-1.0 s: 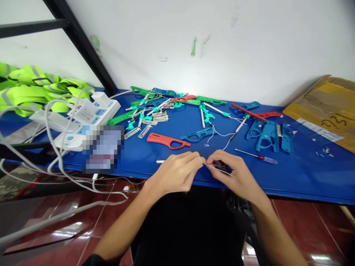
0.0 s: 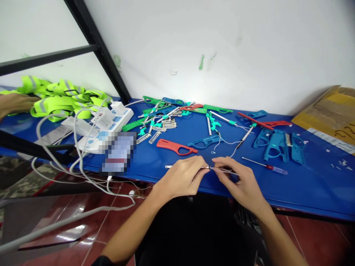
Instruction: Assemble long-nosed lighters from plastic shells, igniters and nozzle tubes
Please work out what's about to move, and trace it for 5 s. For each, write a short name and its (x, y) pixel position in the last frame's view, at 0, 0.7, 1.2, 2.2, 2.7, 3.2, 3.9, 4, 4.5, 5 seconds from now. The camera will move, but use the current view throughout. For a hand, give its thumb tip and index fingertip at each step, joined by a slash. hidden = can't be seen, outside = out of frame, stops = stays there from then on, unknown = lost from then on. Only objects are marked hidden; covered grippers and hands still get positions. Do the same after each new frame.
metal nozzle tube with wired igniter: (195, 168) (199, 169) (197, 167) (196, 166) (177, 154) (173, 156) (155, 136) (162, 140) (182, 159) (181, 161)
blue lighter shell half: (204, 142) (204, 142) (204, 142) (204, 142) (204, 142) (209, 132) (197, 168) (199, 168) (204, 166) (200, 166)
red lighter shell half: (176, 147) (176, 147) (176, 147) (176, 147) (176, 147) (176, 147) (167, 136) stops
left hand: (207, 170)/(207, 172) (210, 170)/(213, 168) (208, 169)/(212, 169) (205, 168)/(210, 165) (184, 152)/(187, 154) (182, 153)/(184, 155) (156, 139)/(160, 137) (163, 142)/(168, 140) (191, 162)/(198, 160) (189, 164)/(194, 160)
right hand: (216, 170)/(211, 164) (217, 171)/(213, 169) (216, 169)/(213, 168) (212, 172)/(207, 166) (216, 147)/(209, 146) (211, 135)/(209, 132) (209, 175)/(203, 165) (211, 174)/(207, 159) (212, 167)/(207, 159) (212, 169)/(206, 166)

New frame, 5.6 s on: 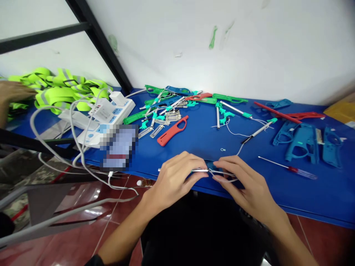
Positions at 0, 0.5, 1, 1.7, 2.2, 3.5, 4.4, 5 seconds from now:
metal nozzle tube with wired igniter: (191, 170) (192, 172) (193, 169) (192, 167) (186, 162) (177, 159) stops
left hand: (206, 174)/(207, 170) (206, 177)/(210, 176) (208, 177)/(207, 171) (203, 172)/(208, 168) (194, 166)/(198, 164) (185, 160)/(187, 160) (185, 162)/(185, 162) (187, 160)/(189, 161)
right hand: (218, 176)/(212, 166) (217, 176)/(209, 175) (215, 176)/(209, 174) (216, 173)/(211, 167) (210, 174)/(201, 165) (198, 167)/(188, 161) (194, 171)/(187, 161) (194, 169)/(187, 159)

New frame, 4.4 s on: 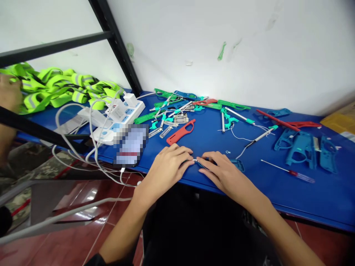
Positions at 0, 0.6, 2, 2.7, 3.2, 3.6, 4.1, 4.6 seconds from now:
left hand: (194, 161)/(193, 162) (196, 160)/(197, 161) (210, 162)/(206, 162) (210, 160)/(210, 163) (208, 158)/(210, 160) (212, 162)/(210, 161) (211, 163)/(212, 163) (211, 160)/(210, 163)
right hand: (202, 170)/(195, 161) (202, 169)/(195, 159) (227, 169)/(222, 162) (230, 166)/(226, 164) (231, 165)/(224, 165) (229, 167)/(223, 165) (227, 168)/(224, 165) (228, 169)/(224, 169)

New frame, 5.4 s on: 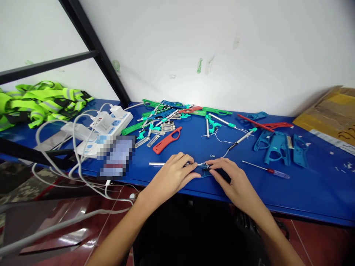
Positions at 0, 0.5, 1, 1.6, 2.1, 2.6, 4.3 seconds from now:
right hand: (212, 170)/(208, 170) (217, 177)/(209, 170) (210, 173)/(205, 162) (212, 175)/(201, 170) (200, 184)/(200, 162) (218, 171)/(211, 160) (216, 169)/(212, 170)

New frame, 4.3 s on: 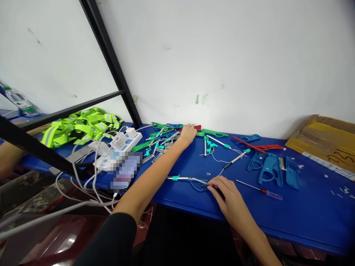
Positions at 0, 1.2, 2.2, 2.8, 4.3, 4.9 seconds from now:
metal nozzle tube with wired igniter: (180, 178) (180, 178) (181, 177) (180, 177) (187, 184) (185, 185)
small teal plastic trigger piece: hidden hidden (183, 176) (177, 171) (189, 180) (190, 181)
right hand: (210, 185)/(207, 186) (208, 187)/(205, 186) (210, 185)/(205, 184) (209, 186)/(206, 183) (208, 191)/(202, 186) (210, 195)/(201, 188)

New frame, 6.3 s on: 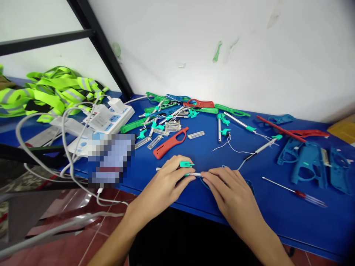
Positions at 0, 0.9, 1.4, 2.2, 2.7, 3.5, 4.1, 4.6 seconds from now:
metal nozzle tube with wired igniter: (187, 174) (188, 182) (194, 183) (193, 185) (188, 177) (178, 175) (180, 177) (181, 174)
small teal plastic trigger piece: (186, 164) (186, 169) (189, 172) (189, 170) (190, 171) (181, 166) (185, 168) (185, 164)
left hand: (195, 177)/(197, 173) (193, 185)/(200, 182) (198, 188)/(206, 183) (201, 183)/(200, 199) (197, 181)/(201, 181) (187, 177)/(190, 177) (190, 178)/(192, 178) (191, 176)/(191, 175)
right hand: (212, 178)/(202, 176) (213, 186)/(208, 184) (218, 188)/(213, 186) (217, 193)/(208, 186) (212, 184)/(205, 183) (200, 181)/(193, 178) (201, 183)/(194, 176) (203, 185)/(194, 177)

